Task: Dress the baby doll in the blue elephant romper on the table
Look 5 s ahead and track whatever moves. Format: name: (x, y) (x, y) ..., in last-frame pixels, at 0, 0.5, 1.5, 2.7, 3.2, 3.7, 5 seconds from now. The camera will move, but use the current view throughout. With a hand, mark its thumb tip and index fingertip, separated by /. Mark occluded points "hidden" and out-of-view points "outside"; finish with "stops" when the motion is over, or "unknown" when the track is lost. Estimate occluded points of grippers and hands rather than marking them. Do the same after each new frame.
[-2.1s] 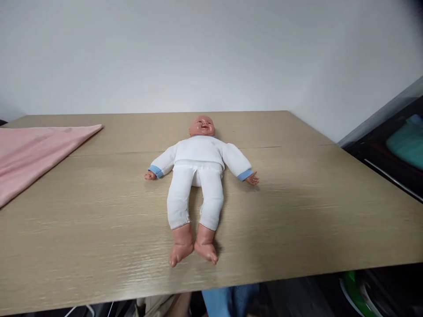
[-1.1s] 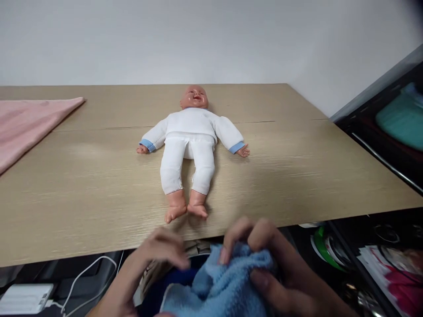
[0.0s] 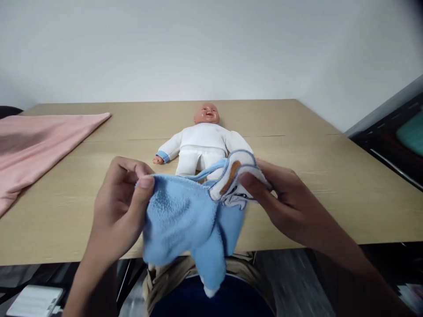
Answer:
blue elephant romper: (197, 216) (208, 214) (200, 224) (197, 248) (181, 229) (208, 211) (215, 209)
left hand: (147, 176)/(150, 178) (184, 163)/(174, 171) (181, 224)/(198, 210) (185, 229)/(182, 223) unknown
right hand: (236, 179)/(231, 193) (202, 204)/(210, 192) (212, 258)/(188, 233) (204, 230)/(199, 223) (189, 235)/(194, 214) (196, 210)/(199, 199) (221, 187)/(208, 178)

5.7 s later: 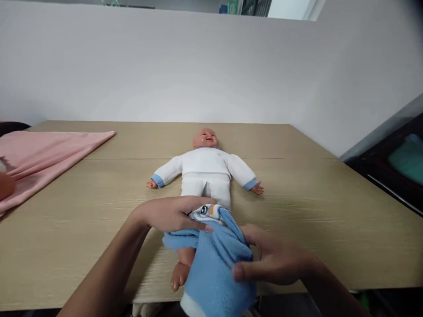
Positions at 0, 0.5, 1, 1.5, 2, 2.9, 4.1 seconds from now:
blue elephant romper: (215, 254) (219, 250) (221, 239) (230, 238) (229, 244) (227, 260) (217, 242)
left hand: (215, 233)/(223, 226) (216, 234)/(220, 223) (215, 266)/(214, 258) (221, 231)/(220, 225) (210, 236)/(214, 227) (206, 240)/(228, 218) (210, 235)/(208, 234)
right hand: (233, 285)/(220, 262) (232, 257)/(221, 261) (235, 248)/(218, 248) (225, 236)/(226, 233) (235, 249)/(232, 230) (234, 264)/(232, 235) (233, 250)/(230, 228)

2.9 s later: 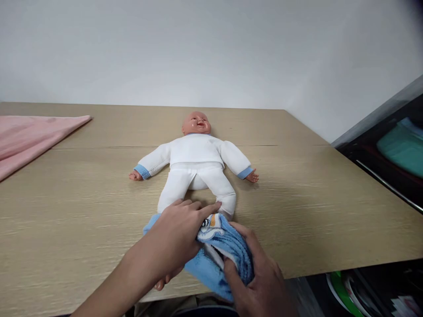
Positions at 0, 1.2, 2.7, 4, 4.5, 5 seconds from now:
blue elephant romper: (218, 251) (208, 234) (193, 211) (198, 192) (201, 185) (202, 186)
left hand: (196, 232)/(219, 208) (199, 229)/(197, 229) (174, 201)/(177, 190) (181, 159)/(174, 166) (178, 154)/(178, 162) (171, 159)/(177, 160)
right hand: (226, 255)/(224, 225) (225, 240)/(222, 218) (212, 192)/(212, 185) (212, 159)/(219, 167) (215, 151)/(212, 156) (227, 159)/(223, 165)

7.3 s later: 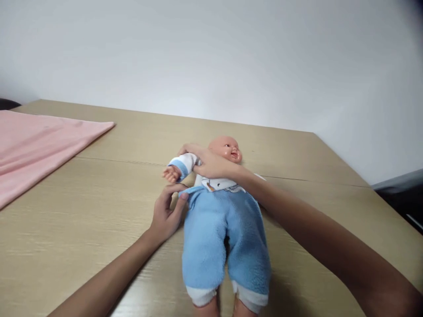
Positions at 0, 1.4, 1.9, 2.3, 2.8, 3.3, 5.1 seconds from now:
baby doll in white clothes: (223, 203) (221, 199) (223, 201) (222, 203) (223, 206) (221, 209) (221, 211)
blue elephant romper: (225, 231) (223, 226) (227, 228) (227, 229) (227, 233) (225, 238) (227, 239)
left hand: (183, 194)/(184, 192) (201, 163)/(199, 165) (204, 168)/(202, 170) (191, 188)/(190, 175) (203, 173)/(201, 171) (258, 191)/(254, 188) (238, 168)/(241, 165)
right hand: (194, 167)/(178, 161) (214, 164)/(218, 170) (224, 172)/(227, 175) (245, 182)/(245, 186) (268, 205)/(272, 187) (284, 203)/(290, 192) unknown

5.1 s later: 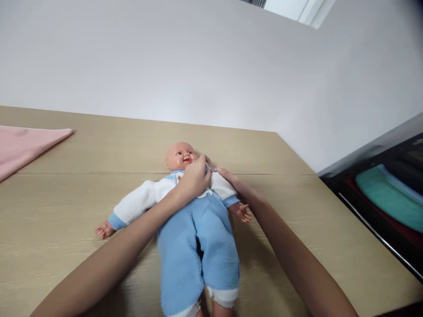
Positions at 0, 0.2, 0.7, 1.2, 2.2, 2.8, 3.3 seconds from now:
baby doll in white clothes: (194, 211) (195, 212) (194, 212) (194, 211) (195, 210) (196, 211) (207, 208)
blue elephant romper: (198, 238) (198, 239) (198, 239) (197, 236) (197, 236) (198, 237) (213, 238)
left hand: (208, 169)/(211, 165) (202, 171)/(209, 169) (212, 176)/(209, 171) (164, 206)/(161, 202) (160, 204)/(158, 200) (173, 229)/(170, 209) (199, 201)/(191, 180)

